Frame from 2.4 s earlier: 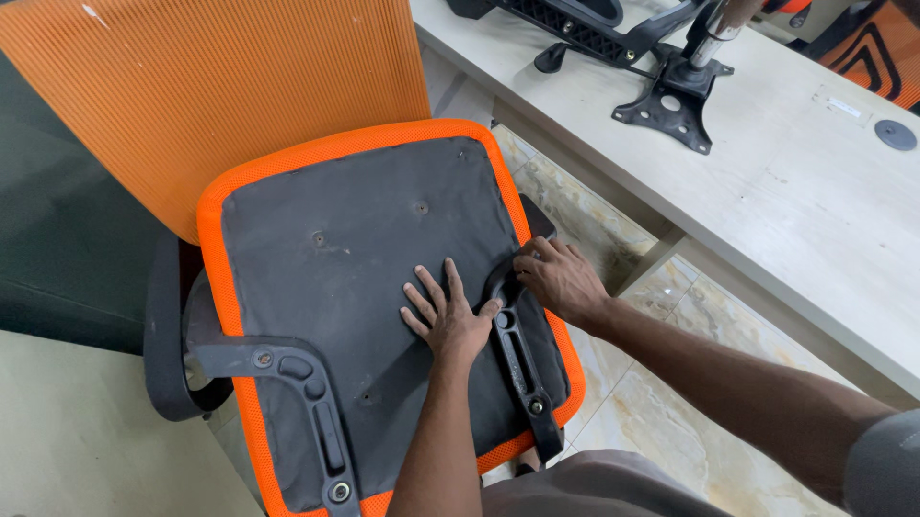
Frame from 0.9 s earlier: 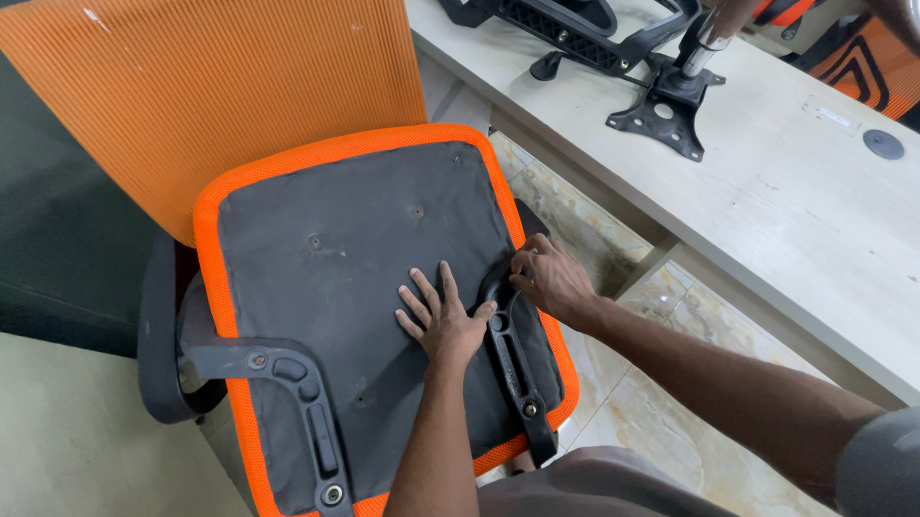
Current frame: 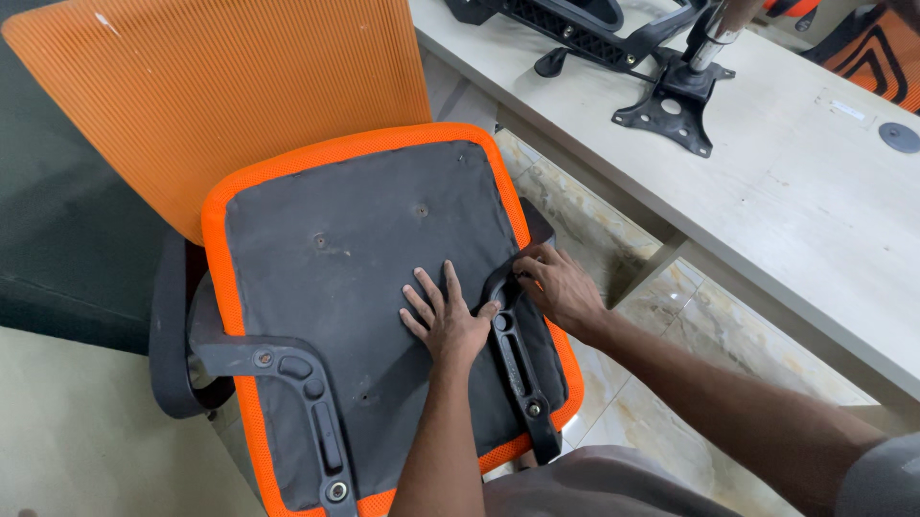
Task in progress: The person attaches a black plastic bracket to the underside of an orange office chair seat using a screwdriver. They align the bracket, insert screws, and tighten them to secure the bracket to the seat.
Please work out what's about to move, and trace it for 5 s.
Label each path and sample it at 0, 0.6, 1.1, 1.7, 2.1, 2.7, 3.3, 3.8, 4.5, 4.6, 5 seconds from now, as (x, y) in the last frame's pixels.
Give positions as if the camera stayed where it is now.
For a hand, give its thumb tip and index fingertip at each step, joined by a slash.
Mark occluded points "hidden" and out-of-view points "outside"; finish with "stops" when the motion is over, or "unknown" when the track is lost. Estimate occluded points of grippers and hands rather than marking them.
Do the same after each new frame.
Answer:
left hand: (498, 305)/(447, 264) (497, 305)/(446, 264) (499, 304)/(447, 265) (496, 303)/(444, 265) (512, 334)/(468, 296) (511, 336)/(474, 301) stops
right hand: (522, 281)/(518, 271) (525, 277)/(519, 271) (518, 280)/(522, 266) (532, 314)/(543, 298) (538, 370)/(537, 360) (538, 410)/(533, 398) (542, 413)/(535, 397) stops

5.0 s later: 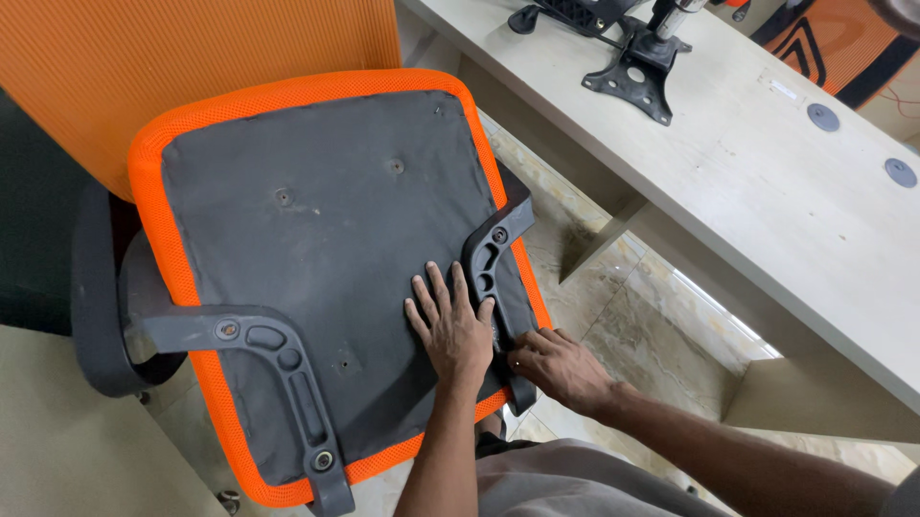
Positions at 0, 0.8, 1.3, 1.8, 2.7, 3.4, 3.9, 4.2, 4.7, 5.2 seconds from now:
black-handled screwdriver: hidden hidden outside outside outside (919, 363) (818, 397) (788, 434) (700, 445) (587, 418)
brass-coloured screw with washer: (515, 362) (501, 368) (492, 372) stops
left hand: (490, 300)/(453, 265) (493, 305)/(459, 252) (696, 290)/(698, 261) (866, 326)/(871, 306) outside (869, 356)/(887, 336) (773, 391)/(782, 367) (733, 433)/(727, 419) (666, 452)/(658, 437) (486, 437)/(468, 402)
right hand: (520, 372)/(513, 362) (589, 301)/(584, 294) (766, 287)/(756, 281) outside outside outside (884, 390)/(865, 389) (853, 434)/(845, 417) (719, 438)/(707, 425) (576, 402)/(578, 378)

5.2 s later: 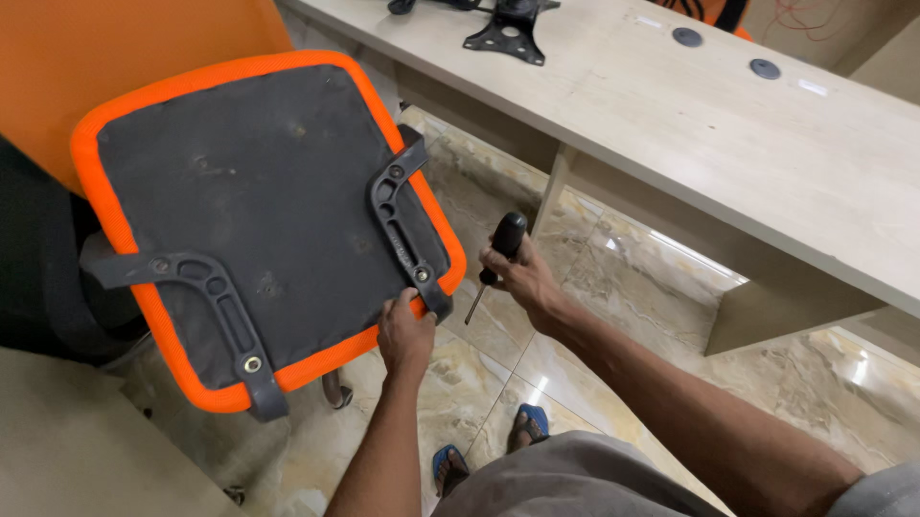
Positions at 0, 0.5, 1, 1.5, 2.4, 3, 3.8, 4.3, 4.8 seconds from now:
black-handled screwdriver: (494, 263) (463, 179) (444, 112) (456, 116) (442, 89) (430, 87) (426, 90) (411, 87) (418, 73)
dark metal screw: (395, 171) (395, 171) (395, 171) (395, 171) (405, 140) (401, 136) stops
left hand: (433, 316)/(414, 291) (387, 261)/(368, 240) (376, 177)/(377, 164) (404, 183)/(397, 148) (411, 181)/(388, 141) (412, 180)/(388, 140) (403, 188)/(386, 141) (400, 188)/(386, 140) (406, 143)/(413, 121)
right hand: (482, 250)/(490, 241) (462, 161)/(477, 153) (440, 104)/(463, 101) (455, 104)/(477, 112) (443, 97)/(458, 75) (428, 102)/(441, 74) (427, 107)/(435, 76) (402, 108)/(414, 77) (414, 90)/(423, 61)

